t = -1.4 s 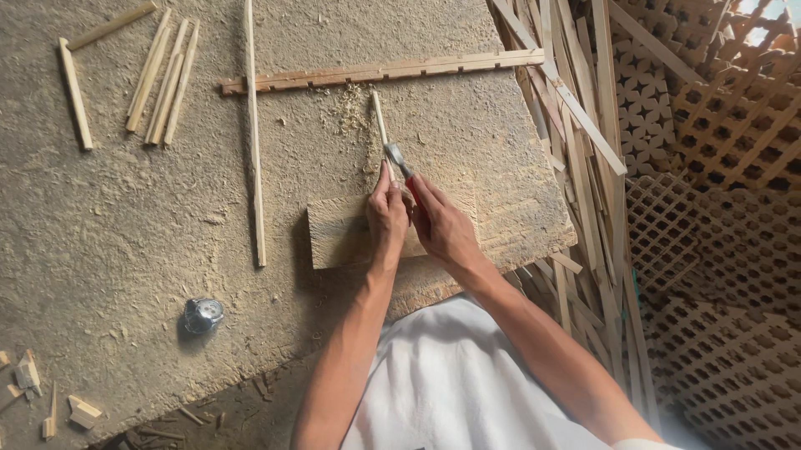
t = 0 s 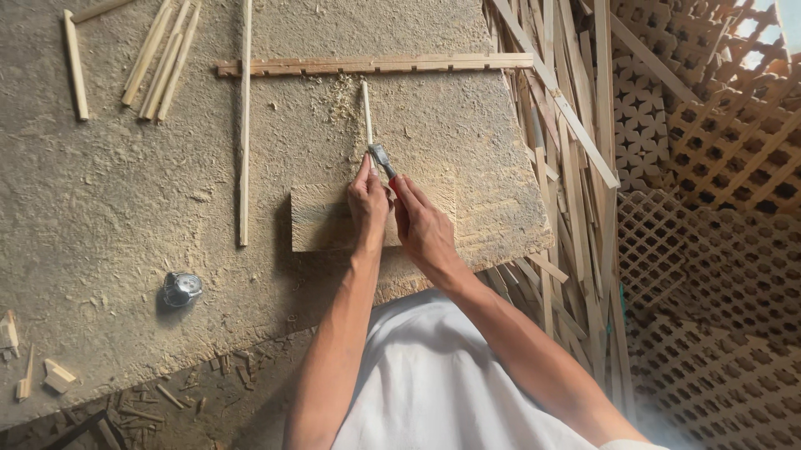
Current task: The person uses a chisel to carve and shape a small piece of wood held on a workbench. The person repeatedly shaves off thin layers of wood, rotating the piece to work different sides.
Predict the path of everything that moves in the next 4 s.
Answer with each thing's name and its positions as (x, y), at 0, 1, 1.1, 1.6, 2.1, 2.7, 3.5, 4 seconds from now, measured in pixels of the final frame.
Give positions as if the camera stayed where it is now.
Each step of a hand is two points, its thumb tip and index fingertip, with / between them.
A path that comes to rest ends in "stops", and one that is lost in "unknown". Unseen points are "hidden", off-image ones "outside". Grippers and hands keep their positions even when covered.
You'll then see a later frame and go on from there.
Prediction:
red-handled chisel: (389, 172) (384, 166) (383, 166) (375, 157) (377, 162) (379, 137) (385, 159) (421, 147)
left hand: (374, 176)/(369, 156) (370, 177)/(368, 155) (372, 178)/(368, 154) (365, 165)/(362, 145) (363, 166)/(360, 152) (372, 164)/(371, 152) (373, 177)/(371, 157) (357, 186)/(361, 173)
right hand: (396, 204)/(391, 177) (392, 199)/(385, 170) (388, 199)/(382, 172) (379, 190)/(376, 161) (383, 194)/(380, 168) (387, 167)/(380, 140) (395, 196)/(385, 164) (423, 168)/(427, 140)

